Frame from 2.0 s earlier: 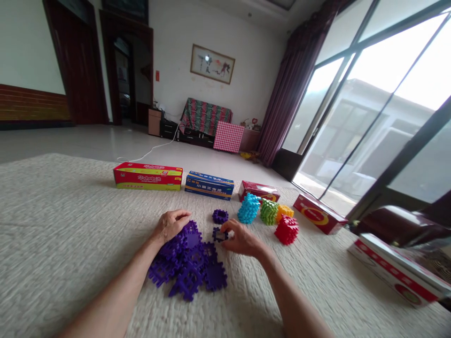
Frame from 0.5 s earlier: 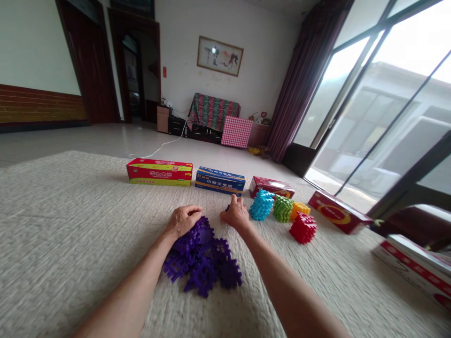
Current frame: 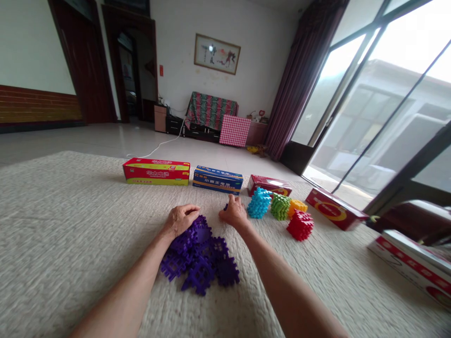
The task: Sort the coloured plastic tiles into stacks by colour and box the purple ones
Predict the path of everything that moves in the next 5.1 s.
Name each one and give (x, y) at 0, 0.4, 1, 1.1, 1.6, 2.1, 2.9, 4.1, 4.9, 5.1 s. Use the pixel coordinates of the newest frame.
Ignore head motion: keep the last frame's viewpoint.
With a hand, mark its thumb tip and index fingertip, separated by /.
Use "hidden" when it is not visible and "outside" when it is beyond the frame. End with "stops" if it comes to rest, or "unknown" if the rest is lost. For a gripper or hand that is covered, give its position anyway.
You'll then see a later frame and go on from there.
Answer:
purple lattice square tile: hidden hidden (221, 245) (220, 244) (223, 245) (228, 238) (233, 226) (236, 232) stops
right hand: (224, 213)/(229, 198) (227, 213)/(231, 198) (227, 248)/(218, 238) (225, 248)/(218, 239) (229, 238)/(224, 239) (232, 230)/(228, 227) (243, 229)/(236, 227) (239, 242)/(236, 232) (241, 241)/(239, 231) (241, 240)/(239, 230)

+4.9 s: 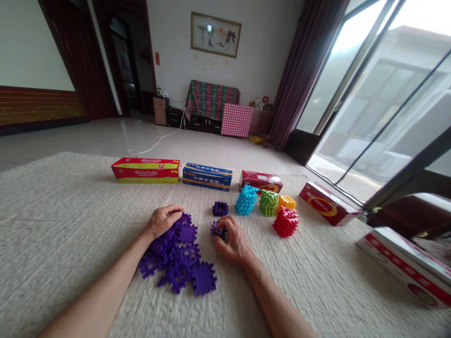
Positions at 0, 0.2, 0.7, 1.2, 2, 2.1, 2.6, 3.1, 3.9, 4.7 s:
purple lattice square tile: (218, 230) (218, 231) (222, 226) (222, 226) (223, 223) (221, 217) (219, 203) (218, 201) (218, 201) hidden
purple solid square tile: (187, 234) (187, 234) (187, 234) (187, 234) (187, 234) (187, 234) (187, 234) (189, 233) (206, 226) (219, 202)
left hand: (182, 212)/(184, 210) (182, 213)/(184, 211) (180, 212)/(184, 212) (179, 212)/(183, 213) (181, 199)/(183, 199) stops
right hand: (221, 238)/(219, 229) (221, 238)/(218, 229) (223, 233)/(222, 227) (224, 234)/(223, 228) (226, 232)/(224, 225) (224, 226)/(221, 217) (222, 208)/(218, 199) (196, 234)/(193, 224) (213, 232)/(205, 218) (223, 207)/(218, 195)

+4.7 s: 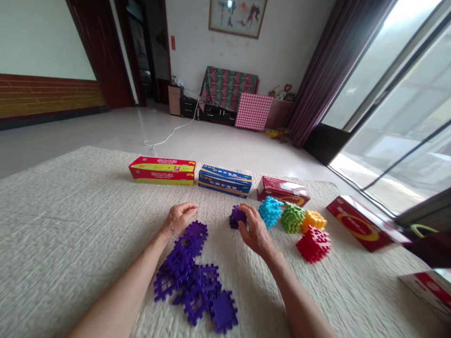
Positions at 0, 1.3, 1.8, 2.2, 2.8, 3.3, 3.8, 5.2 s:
purple solid square tile: (238, 216) (235, 222) (234, 223) (233, 222) (228, 212) (235, 213) (237, 216) (240, 217)
left hand: (196, 210)/(198, 208) (202, 214)/(205, 207) (224, 231)/(237, 214) (224, 224)/(235, 214) (225, 211)/(226, 202) (232, 210)/(234, 202) (232, 214)/(234, 208) (191, 208)/(192, 204)
right hand: (242, 223)/(237, 209) (241, 232)/(241, 214) (242, 236)/(238, 214) (243, 236)/(241, 213) (242, 232)/(243, 210) (240, 230)/(245, 209) (238, 230)/(244, 209) (243, 231)/(246, 210)

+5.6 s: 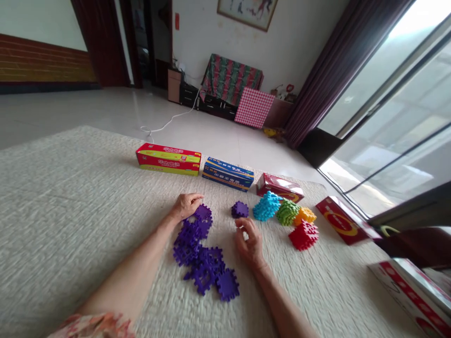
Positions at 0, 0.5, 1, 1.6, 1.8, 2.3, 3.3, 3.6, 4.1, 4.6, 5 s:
purple solid square tile: (203, 213) (203, 213) (211, 218) (228, 237) (228, 237) (240, 207) (241, 207) (241, 207) (241, 207) hidden hidden
purple lattice square tile: hidden hidden hidden (209, 221) (209, 221) (209, 221) (212, 225) (233, 234) (235, 237) (241, 206) (242, 206)
right hand: (240, 230)/(235, 224) (219, 229)/(217, 217) (216, 221)/(214, 215) (243, 248)/(230, 228) (232, 246)/(226, 229) (245, 215)/(238, 202) (221, 233)/(214, 225) (239, 227)/(236, 235) (238, 245)/(233, 232) (246, 210)/(243, 201) (231, 233)/(226, 228)

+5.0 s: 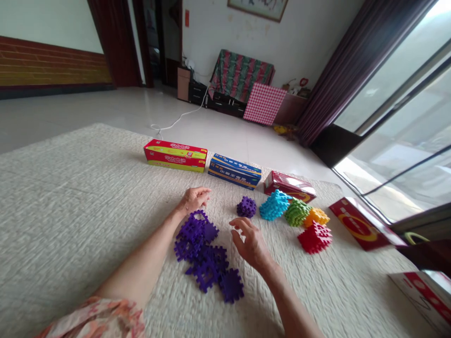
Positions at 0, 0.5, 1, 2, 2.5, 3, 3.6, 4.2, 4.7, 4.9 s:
purple solid square tile: (231, 285) (231, 285) (231, 285) (223, 278) (229, 240) (236, 243) (246, 236) (244, 239) (252, 213) (250, 203)
pile of purple tiles: (201, 248) (201, 248) (204, 253) (210, 252) (218, 226) (214, 231) stops
left hand: (208, 196)/(211, 193) (204, 209)/(207, 202) (201, 239)/(200, 218) (206, 267)/(210, 232) (217, 232)/(218, 211) (210, 212)/(212, 213) stops
right hand: (235, 231)/(230, 226) (228, 246)/(226, 240) (226, 275)/(231, 255) (224, 285)/(220, 266) (226, 245)/(227, 229) (229, 249)/(235, 231) (247, 235)/(247, 225) (244, 246)/(243, 233) (252, 220)/(252, 208) (251, 210)/(250, 199)

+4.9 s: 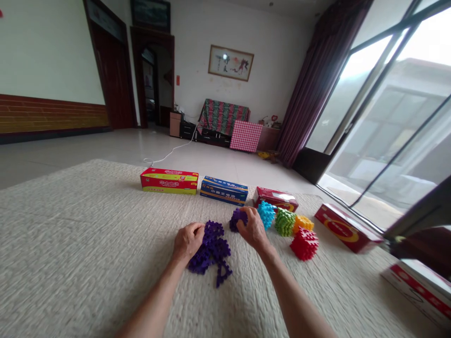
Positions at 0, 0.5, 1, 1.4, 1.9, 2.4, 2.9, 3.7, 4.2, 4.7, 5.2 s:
purple lattice square tile: hidden (220, 248) (221, 253) (232, 243) (239, 248) (243, 228) (238, 216) stops
purple lattice square tile: hidden hidden hidden hidden (221, 250) (221, 250) (221, 250) (223, 249) (232, 250) stops
right hand: (242, 221)/(239, 211) (232, 247)/(229, 237) (218, 260)/(219, 247) (236, 252)/(233, 238) (239, 255)/(237, 239) (245, 237)/(241, 223) (243, 223)/(239, 215) (233, 257)/(225, 244) (239, 244)/(242, 258) (234, 260)/(232, 246) (237, 259)/(233, 246)

